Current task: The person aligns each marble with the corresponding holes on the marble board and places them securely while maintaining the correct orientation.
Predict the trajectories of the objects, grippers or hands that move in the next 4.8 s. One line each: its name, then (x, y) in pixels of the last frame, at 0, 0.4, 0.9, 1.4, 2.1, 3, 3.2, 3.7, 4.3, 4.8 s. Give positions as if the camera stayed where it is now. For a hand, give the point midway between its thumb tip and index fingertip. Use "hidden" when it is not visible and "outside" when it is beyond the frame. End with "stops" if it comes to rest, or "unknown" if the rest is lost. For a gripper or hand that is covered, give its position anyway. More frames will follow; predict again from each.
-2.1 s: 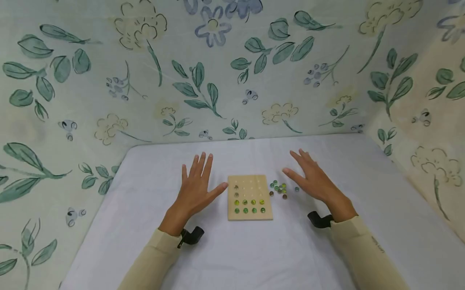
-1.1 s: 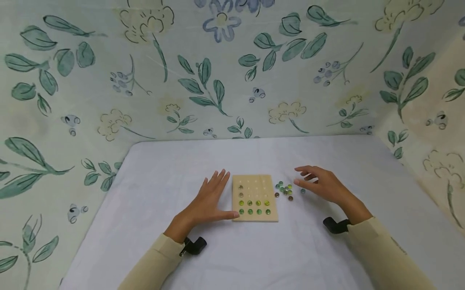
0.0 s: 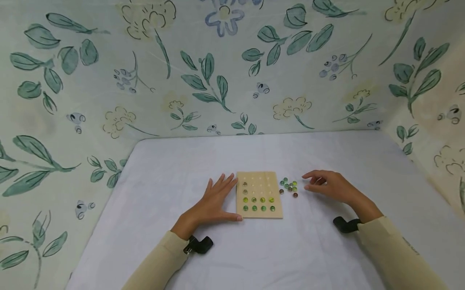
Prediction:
blue glass marble: (308, 188) (308, 188) (308, 188) (308, 187) (307, 185) (293, 181) (289, 182) (274, 182) (259, 185) (255, 188)
right hand: (308, 184) (311, 187) (311, 188) (312, 189) (313, 187) (298, 184) (293, 185) (278, 185) (263, 188) (259, 191)

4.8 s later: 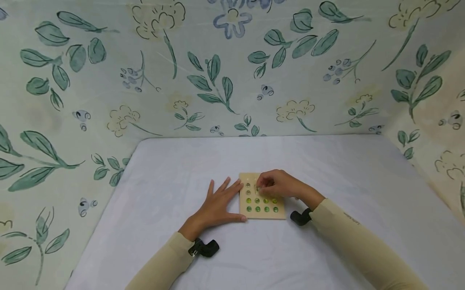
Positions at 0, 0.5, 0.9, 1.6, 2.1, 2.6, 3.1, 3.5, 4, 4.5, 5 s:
right hand: (263, 192) (261, 193) (260, 193) (261, 192) (265, 189) (276, 183) (285, 182) (289, 182) stops

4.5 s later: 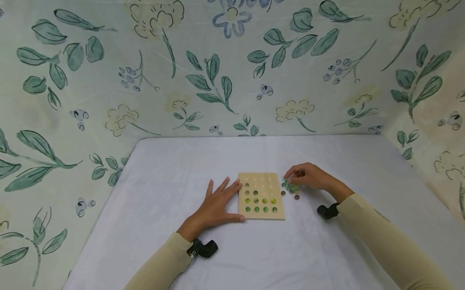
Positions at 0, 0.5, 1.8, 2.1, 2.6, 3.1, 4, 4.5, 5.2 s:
teal glass marble: (286, 181) (286, 181) (285, 178) (279, 181) (271, 185) (266, 189) (263, 192) stops
right hand: (291, 180) (291, 181) (289, 180) (283, 182) (276, 186) (270, 191) stops

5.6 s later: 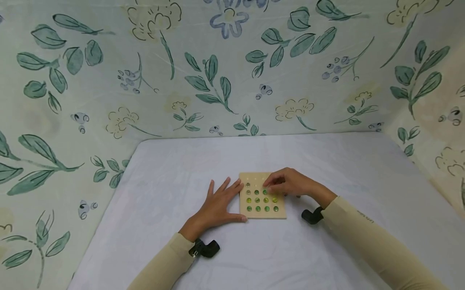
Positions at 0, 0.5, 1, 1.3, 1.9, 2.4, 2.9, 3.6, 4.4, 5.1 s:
right hand: (270, 189) (278, 184) (286, 183) (289, 183) (294, 185) (293, 186) (293, 186) (293, 186) (293, 186) (285, 186)

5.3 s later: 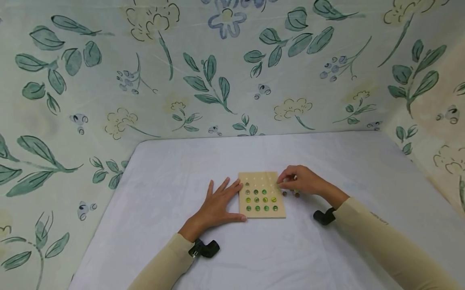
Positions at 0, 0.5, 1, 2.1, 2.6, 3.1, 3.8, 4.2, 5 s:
right hand: (283, 185) (278, 188) (276, 191) (278, 185) (285, 179) (289, 179) (298, 191) (300, 194) (302, 196)

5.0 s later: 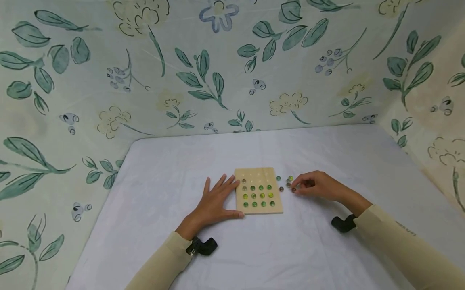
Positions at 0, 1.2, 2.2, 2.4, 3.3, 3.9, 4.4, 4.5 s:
brown glass marble: (294, 189) (294, 189) (270, 178) (266, 177) (254, 178) stops
right hand: (298, 191) (299, 193) (273, 180) (269, 179) (257, 179) stops

